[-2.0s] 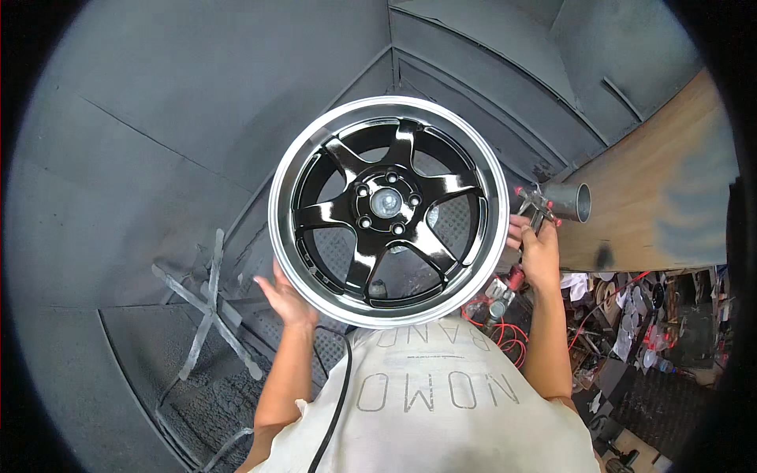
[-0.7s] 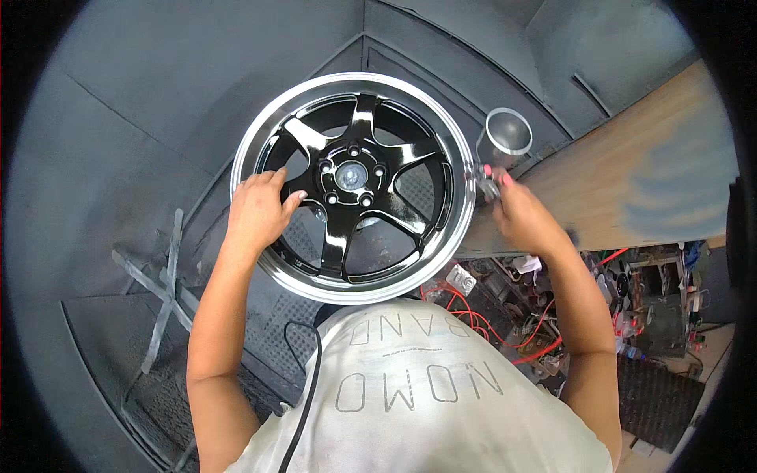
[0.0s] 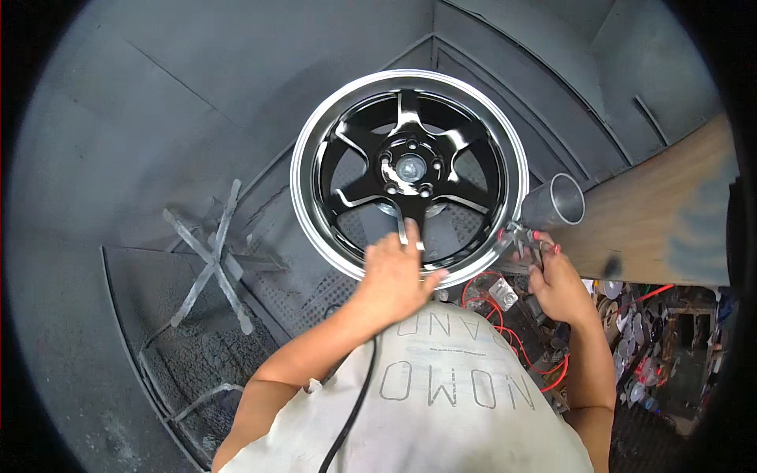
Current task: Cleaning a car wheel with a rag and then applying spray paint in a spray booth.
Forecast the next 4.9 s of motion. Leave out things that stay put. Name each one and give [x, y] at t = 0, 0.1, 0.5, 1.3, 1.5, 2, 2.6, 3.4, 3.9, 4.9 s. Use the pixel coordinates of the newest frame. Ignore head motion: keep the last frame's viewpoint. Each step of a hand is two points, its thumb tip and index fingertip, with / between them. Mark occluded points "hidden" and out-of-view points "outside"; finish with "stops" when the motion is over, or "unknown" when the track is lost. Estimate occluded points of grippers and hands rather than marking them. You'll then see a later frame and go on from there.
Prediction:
black six-spoke wheel with silver rim: [409, 174] [409, 174] [409, 175] [410, 171] [409, 170] [408, 171] [408, 171] [396, 202] stops
metal spray gun with cup and red knobs: [529, 236] [517, 247] [475, 272] [354, 245] [344, 211] [369, 157] [527, 228] [411, 226] [322, 438] [228, 462]
red air hose: [503, 325] [503, 325] [503, 325] [503, 325] [503, 325] [503, 325] [503, 325] [515, 348] [419, 419] [347, 454]
left hand: [437, 272]/[407, 225] [451, 278]/[443, 241] [432, 291]/[434, 278] [336, 266]/[340, 248] [328, 248]/[333, 231] [342, 180]/[350, 160] [330, 219]/[333, 214] [427, 405]/[438, 385] [455, 462]/[458, 461] [471, 460]/[474, 456]
right hand: [535, 269]/[527, 258] [527, 280]/[519, 269] [499, 301]/[486, 290] [397, 279]/[383, 267] [386, 250]/[364, 233] [397, 203]/[381, 188] [525, 271]/[527, 262] [440, 254]/[420, 234] [346, 427]/[323, 424] [230, 464]/[229, 451]

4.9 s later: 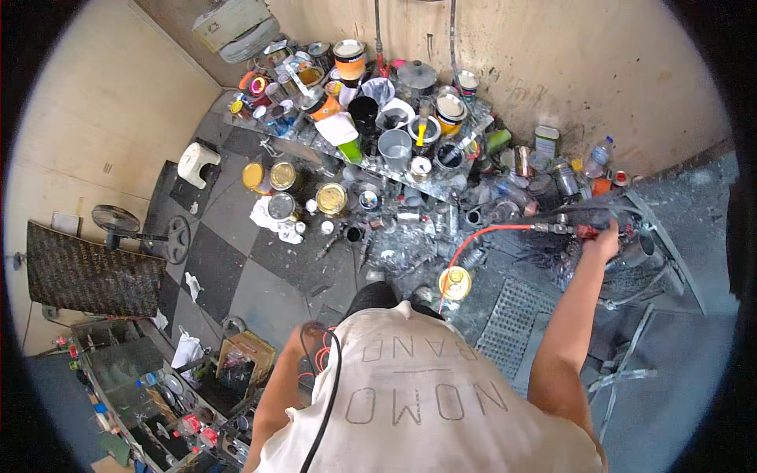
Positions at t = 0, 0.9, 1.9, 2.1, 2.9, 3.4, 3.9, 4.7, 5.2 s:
white paper cone strainer: [336, 128] [339, 134] [419, 136] [506, 179] [673, 248] [664, 254] [662, 248] [660, 245] [657, 244]
lime green metal can: [350, 149] [353, 155] [453, 156] [529, 210] [598, 325] [655, 317] [663, 303] stops
red air hose: [461, 248] [479, 247] stops
left hand: [323, 330]/[319, 327] [368, 157]/[344, 155] [412, 197]/[413, 171] [456, 221]/[468, 168] [631, 231]/[635, 222] [640, 238]/[643, 235] [639, 244]/[643, 240] stops
right hand: [613, 215]/[608, 221] [403, 238]/[412, 226] [392, 192]/[452, 164] [452, 213]/[514, 214] [560, 329]/[605, 330] [626, 337]/[668, 316] [649, 327]/[674, 279] [654, 322]/[678, 273] [656, 323]/[679, 273]

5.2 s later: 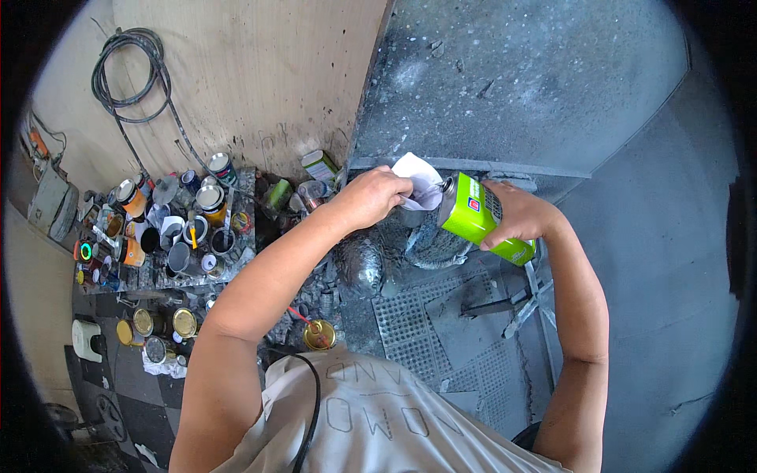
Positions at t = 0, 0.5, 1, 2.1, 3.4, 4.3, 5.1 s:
metal spray gun with cup and red knobs: [408, 216] [408, 216] [408, 216] [408, 216] [408, 216] [408, 216] [393, 206]
lime green metal can: [485, 219] [491, 219] [485, 222] [154, 291] [152, 267] stops
left hand: [401, 202]/[403, 196] [400, 203]/[403, 196] [341, 189]/[345, 175] [165, 307]/[152, 293] [208, 328]/[210, 326] [307, 261]/[302, 242] [306, 263]/[304, 248]
right hand: [488, 249]/[489, 181] [492, 250]/[495, 181] [484, 249]/[496, 187] [194, 316]/[210, 280] [319, 312]/[341, 302] [393, 215]/[437, 204] [397, 214]/[422, 204]

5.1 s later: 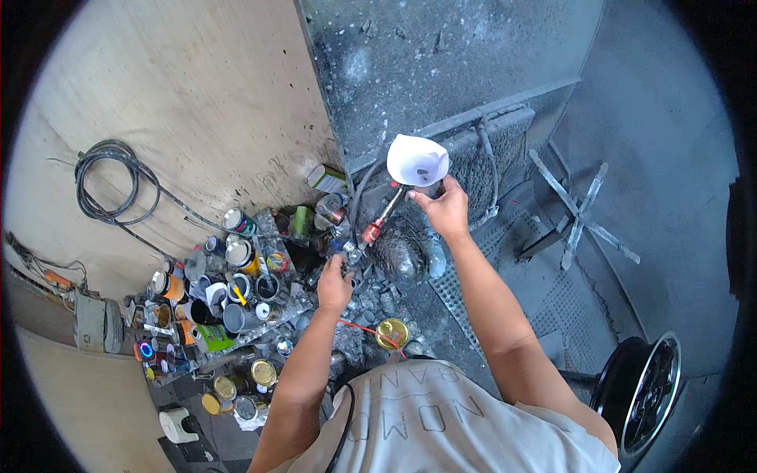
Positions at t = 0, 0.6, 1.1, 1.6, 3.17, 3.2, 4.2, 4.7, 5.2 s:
left hand: [350, 275]/[343, 262] [352, 273]/[344, 259] [394, 184]/[391, 173] [400, 186]/[399, 178] [304, 378]/[306, 374] [299, 380]/[302, 376] [349, 439]/[348, 435] [340, 403]/[339, 398] [294, 385]/[297, 380]
right hand: [413, 196]/[433, 176] [415, 196]/[434, 176] [454, 148]/[459, 148] [441, 144]/[448, 144] [378, 449]/[382, 446] [377, 451]/[382, 448] outside/[409, 472] [422, 451]/[421, 451] [422, 389]/[427, 384]

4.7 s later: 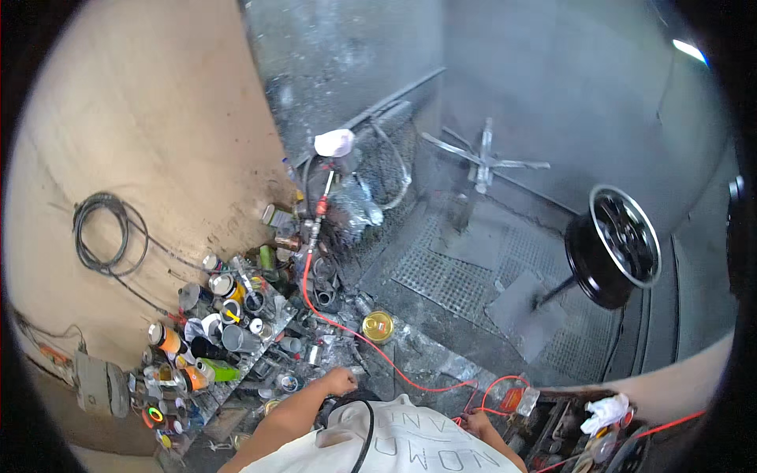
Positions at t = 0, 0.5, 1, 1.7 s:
red air hose: [376, 349] [376, 349] [381, 345] [333, 318]
left hand: [355, 389]/[353, 386] [309, 403]/[310, 398] [311, 398]/[311, 395] [346, 375]/[343, 379]
right hand: [460, 413]/[459, 414] [421, 341]/[424, 339] [415, 351]/[420, 350] [436, 303]/[434, 306]

